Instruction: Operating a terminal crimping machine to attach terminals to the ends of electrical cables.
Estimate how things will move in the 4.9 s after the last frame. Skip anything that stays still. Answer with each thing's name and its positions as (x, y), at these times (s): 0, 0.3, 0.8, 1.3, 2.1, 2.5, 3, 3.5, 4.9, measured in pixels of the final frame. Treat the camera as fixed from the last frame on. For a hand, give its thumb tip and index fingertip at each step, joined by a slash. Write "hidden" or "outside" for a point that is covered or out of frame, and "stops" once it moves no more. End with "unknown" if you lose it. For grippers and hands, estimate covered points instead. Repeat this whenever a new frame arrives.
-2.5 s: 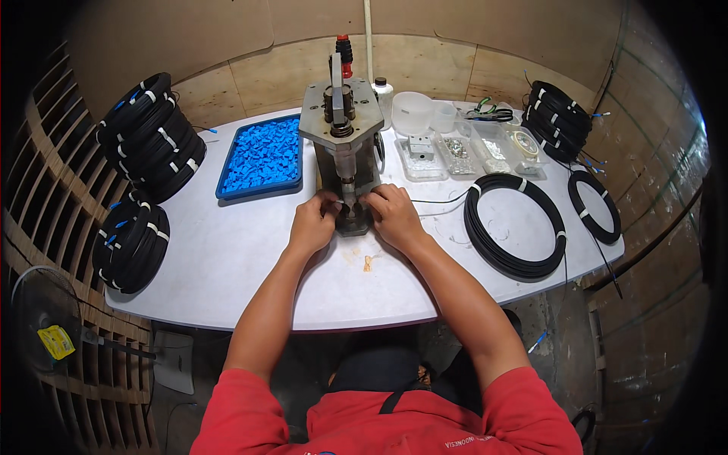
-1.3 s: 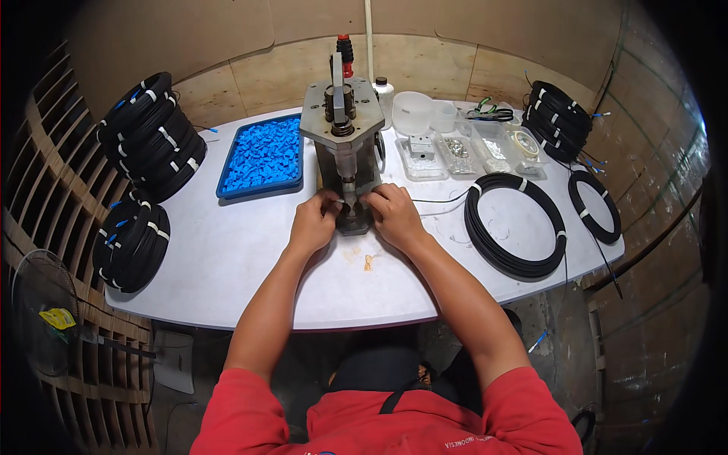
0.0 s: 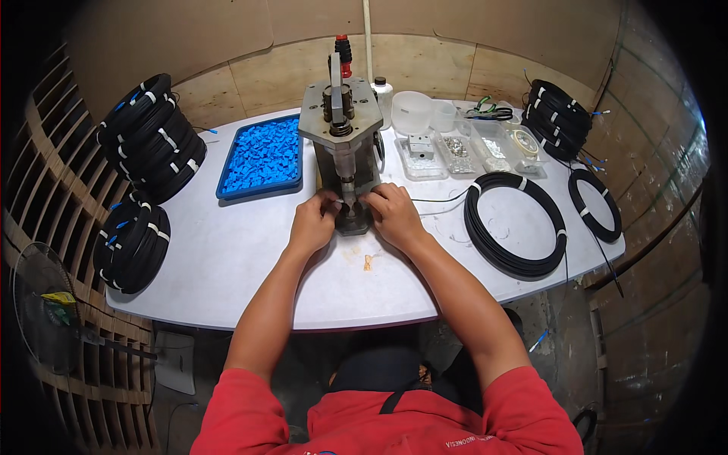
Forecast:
right hand: (374, 209)/(364, 199) (374, 209)/(364, 199) (372, 209)/(368, 202) (371, 212)/(369, 207) (370, 211)/(367, 205) (371, 210)/(366, 203) (371, 210)/(367, 204) (371, 209)/(365, 201) (374, 216)/(375, 211)

